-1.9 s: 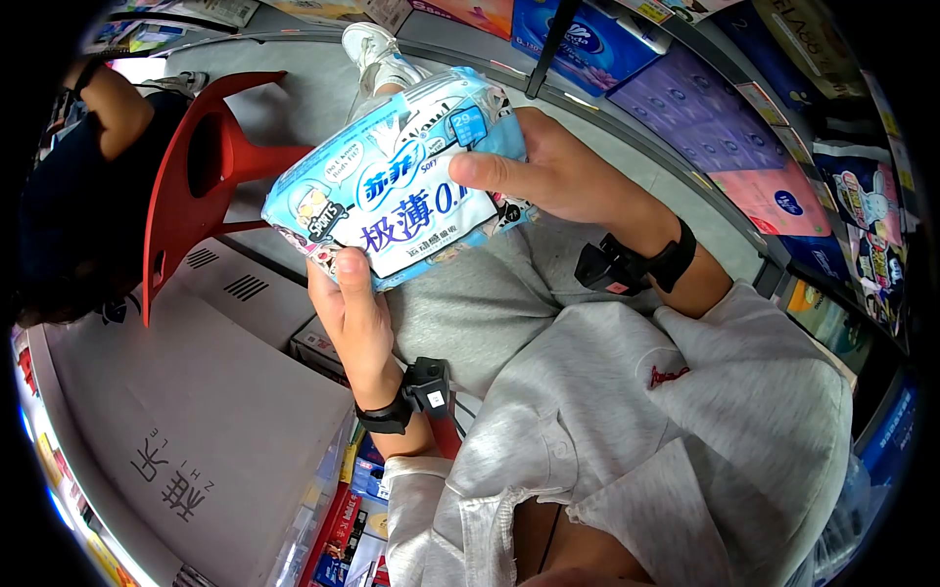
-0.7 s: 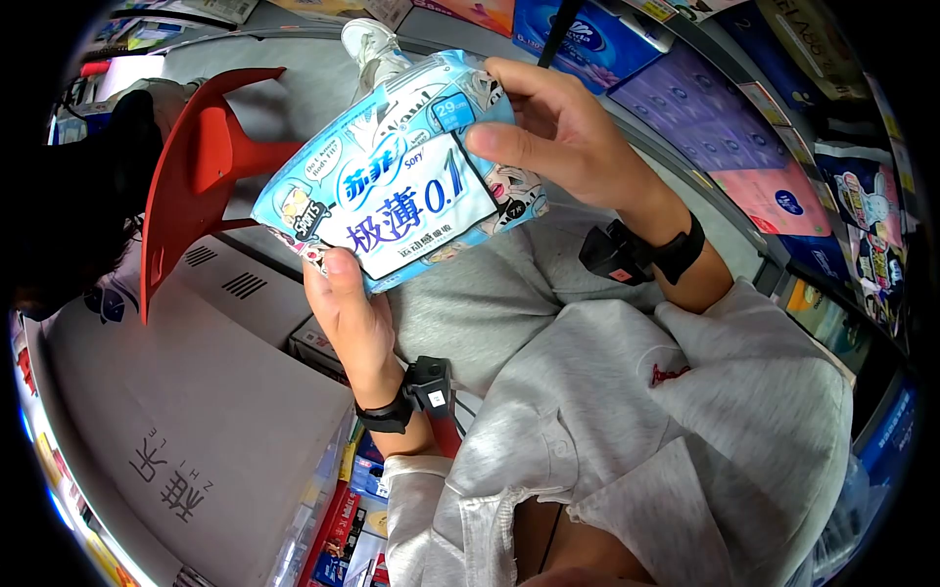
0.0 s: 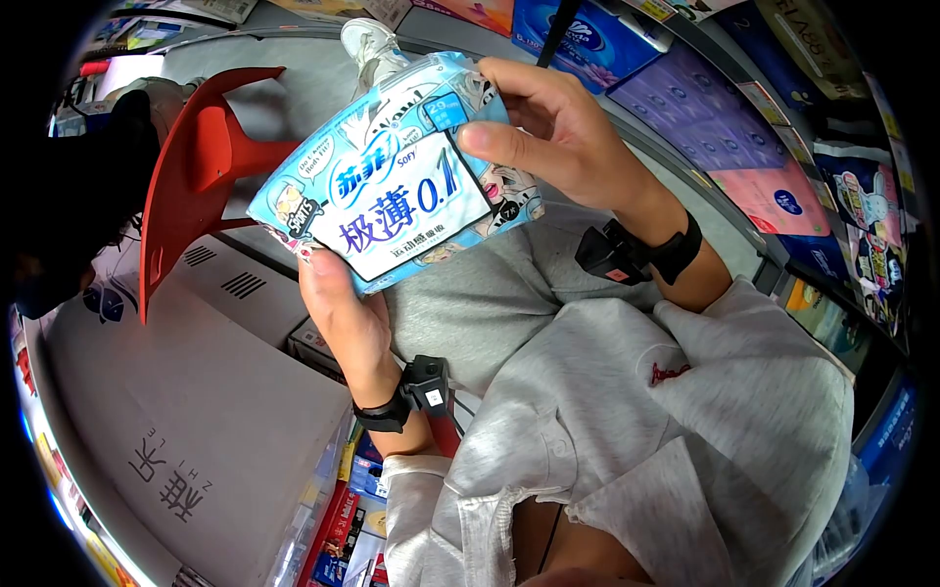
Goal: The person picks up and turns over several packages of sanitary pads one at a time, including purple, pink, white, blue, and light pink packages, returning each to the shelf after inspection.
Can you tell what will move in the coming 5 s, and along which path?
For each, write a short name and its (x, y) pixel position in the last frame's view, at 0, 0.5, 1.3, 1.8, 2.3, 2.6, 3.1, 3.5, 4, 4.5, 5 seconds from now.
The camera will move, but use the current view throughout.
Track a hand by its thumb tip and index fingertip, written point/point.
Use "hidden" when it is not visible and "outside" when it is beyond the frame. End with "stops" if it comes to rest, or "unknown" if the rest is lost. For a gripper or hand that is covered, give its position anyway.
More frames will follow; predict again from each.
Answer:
right hand: (461, 144)/(476, 138) (469, 156)/(465, 108) (472, 170)/(469, 124) (462, 147)/(484, 136) (463, 148)/(487, 140) (467, 169)/(460, 137) (458, 154)/(456, 137) (462, 156)/(470, 139) (462, 169)/(464, 140) (465, 178)/(443, 133) (459, 155)/(457, 139)

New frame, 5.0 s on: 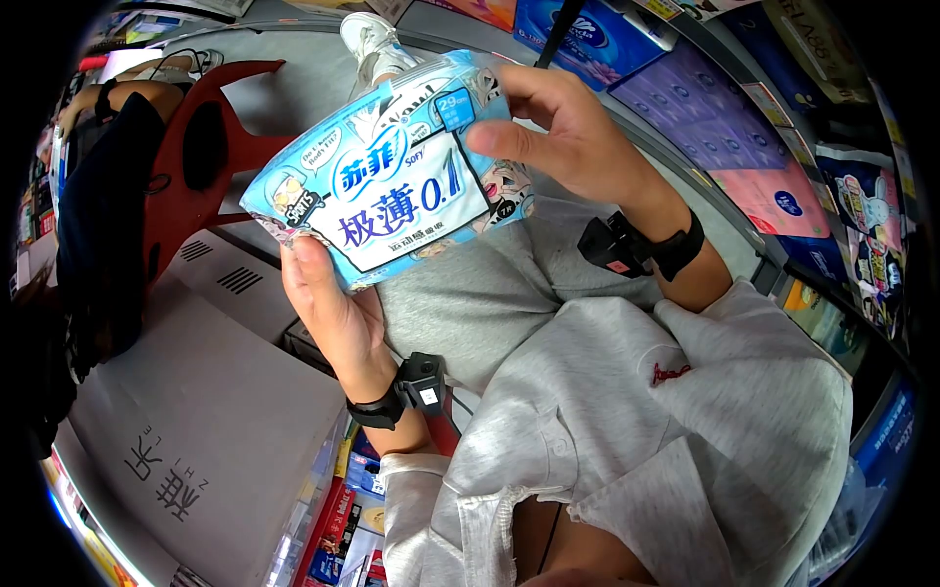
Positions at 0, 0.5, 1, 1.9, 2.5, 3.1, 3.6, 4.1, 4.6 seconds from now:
light blue sanitary pad pack: (388, 170) (388, 172) (385, 174) (389, 174) (391, 177) (391, 173) (391, 176) (391, 176) (429, 211)
left hand: (287, 243)/(308, 192) (283, 244)/(308, 189) (281, 244)/(307, 193) (281, 244)/(311, 199) (280, 242)/(309, 197) (294, 235)/(316, 197) (365, 223)/(325, 191) (372, 223)/(331, 188) (452, 280)/(341, 190)
right hand: (469, 147)/(464, 132) (468, 141)/(454, 130) (461, 146)/(437, 118) (487, 138)/(486, 124) (502, 82)/(498, 114) (456, 192)/(456, 136) (439, 202)/(434, 126) (433, 186)/(434, 145) (486, 273)/(427, 119)

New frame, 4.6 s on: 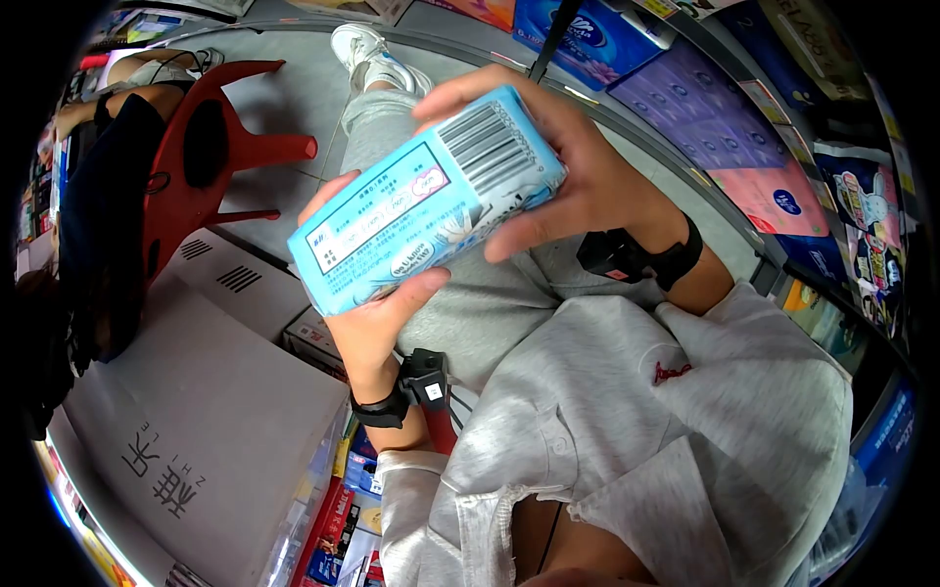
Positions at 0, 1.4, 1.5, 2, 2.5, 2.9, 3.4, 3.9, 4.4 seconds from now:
light blue sanitary pad pack: (426, 201) (455, 248) (453, 250) (444, 250) (444, 251) (421, 281) (420, 280) (410, 281) (412, 214)
left hand: (449, 271)/(339, 182) (458, 289)/(378, 208) (459, 286)/(392, 218) (459, 274)/(396, 228) (458, 300)/(382, 218) (436, 308)/(347, 240) (423, 290)/(389, 267) (349, 297)/(372, 247) (371, 216)/(323, 172)
right hand: (483, 261)/(425, 109) (499, 281)/(422, 198) (491, 268)/(426, 210) (482, 252)/(425, 215) (490, 253)/(418, 201) (466, 297)/(388, 212) (451, 284)/(388, 235) (444, 278)/(376, 236) (438, 150)/(426, 89)

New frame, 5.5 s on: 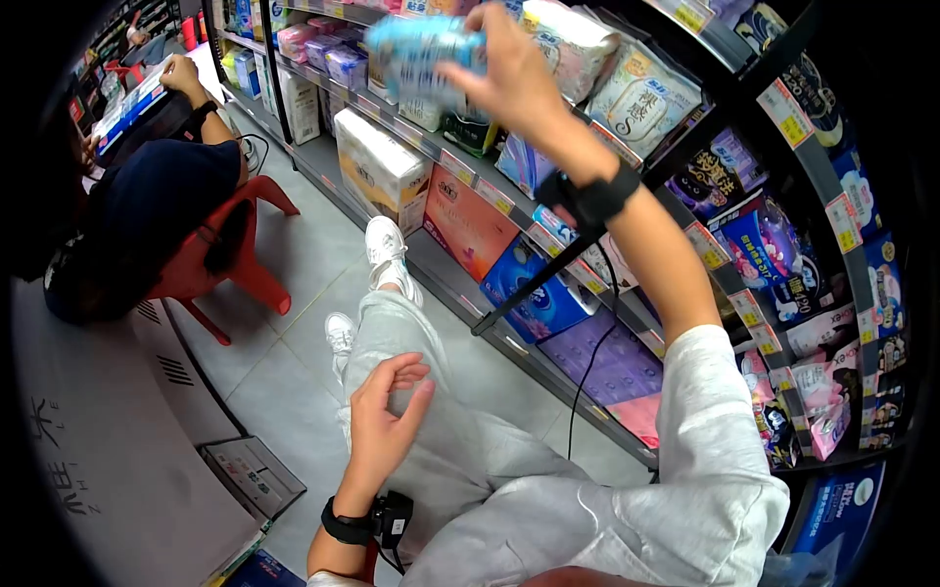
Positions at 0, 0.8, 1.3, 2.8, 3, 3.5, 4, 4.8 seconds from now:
light blue sanitary pad pack: (423, 59) (475, 12) (484, 19) hidden hidden hidden hidden hidden
white and pink sanitary pad pack: (570, 44) (570, 44) (540, 47) (470, 382) (483, 390) (461, 398) (457, 403) (458, 390)
left hand: (428, 381)/(418, 355) (422, 383)/(410, 357) (417, 379)/(414, 357) (481, 448)/(418, 350) (486, 451)/(417, 342) (475, 437)/(416, 360) (477, 437)/(416, 350) (464, 416)/(420, 358)
right hand: (445, 64)/(470, 22) (493, 12)/outside (542, 63)/(563, 18) (505, 434)/(521, 312) (524, 451)/(524, 308) (490, 434)/(499, 350) (491, 419)/(495, 366) (474, 398)/(482, 373)

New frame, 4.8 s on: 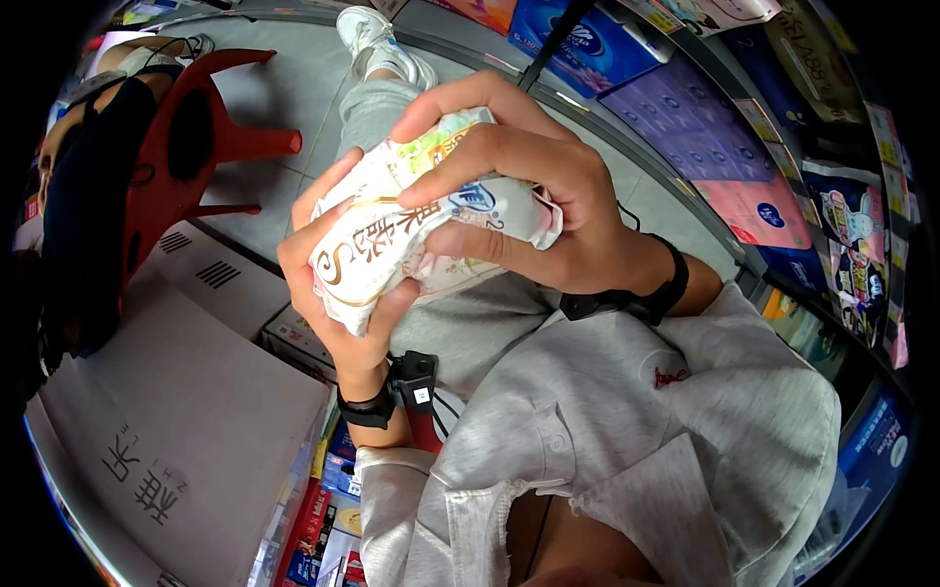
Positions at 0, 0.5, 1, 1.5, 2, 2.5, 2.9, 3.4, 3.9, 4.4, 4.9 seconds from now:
white and pink sanitary pad pack: (426, 220) (424, 220) (417, 222) (408, 239) (398, 197) (407, 164) (409, 152) (398, 152) (378, 151) stops
left hand: (423, 287)/(332, 195) (400, 279)/(344, 216) (404, 282)/(369, 224) (397, 272)/(369, 222) (341, 270)/(315, 171) (282, 253)/(288, 187) (442, 248)/(400, 202) (421, 238)/(406, 206) (406, 229)/(396, 206) (404, 219)/(386, 201) (405, 223)/(382, 201)
right hand: (427, 254)/(427, 200) (431, 249)/(409, 185) (417, 240)/(419, 168) (415, 208)/(431, 189) (474, 255)/(454, 29) (488, 237)/(460, 30) (459, 206)/(470, 26) (477, 190)/(485, 24) (421, 209)/(471, 23) (416, 176)/(445, 44) (461, 122)/(467, 68)

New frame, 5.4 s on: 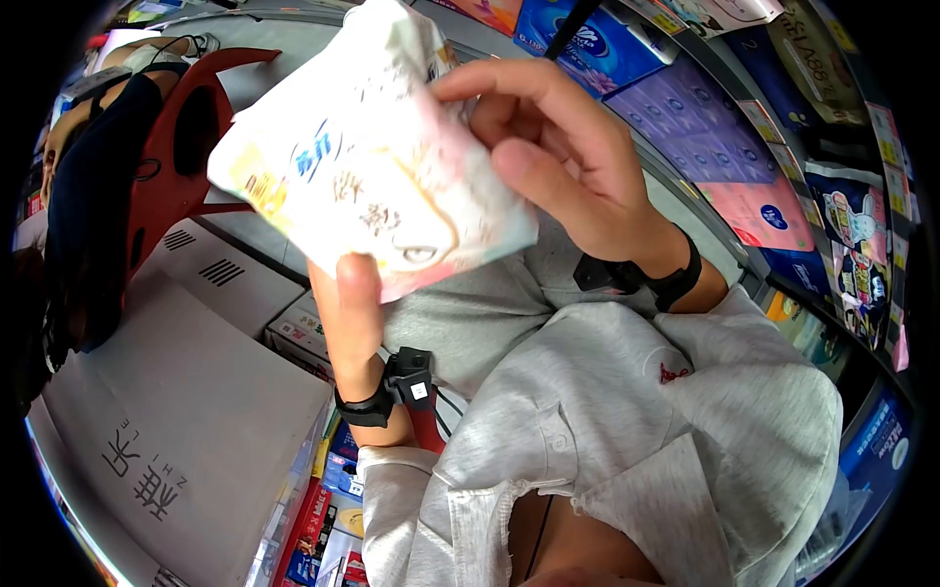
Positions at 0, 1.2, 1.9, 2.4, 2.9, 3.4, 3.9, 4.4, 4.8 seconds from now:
white and pink sanitary pad pack: (370, 158) (326, 159) (320, 160) (350, 164) (324, 162) (436, 134) (415, 201) hidden hidden
left hand: (338, 260)/(347, 194) (237, 240)/(270, 171) (250, 240)/(276, 181) (255, 238)/(293, 173) (248, 239)/(267, 172) (446, 244)/(342, 138) (420, 268)/(354, 151) (285, 229)/(302, 160) (281, 222)/(302, 159)
right hand: (496, 160)/(443, 92) (427, 178)/(401, 139) (462, 240)/(448, 224) (458, 153)/(387, 113) (441, 250)/(422, 230) (492, 149)/(485, 25) (488, 241)/(360, 66) unknown

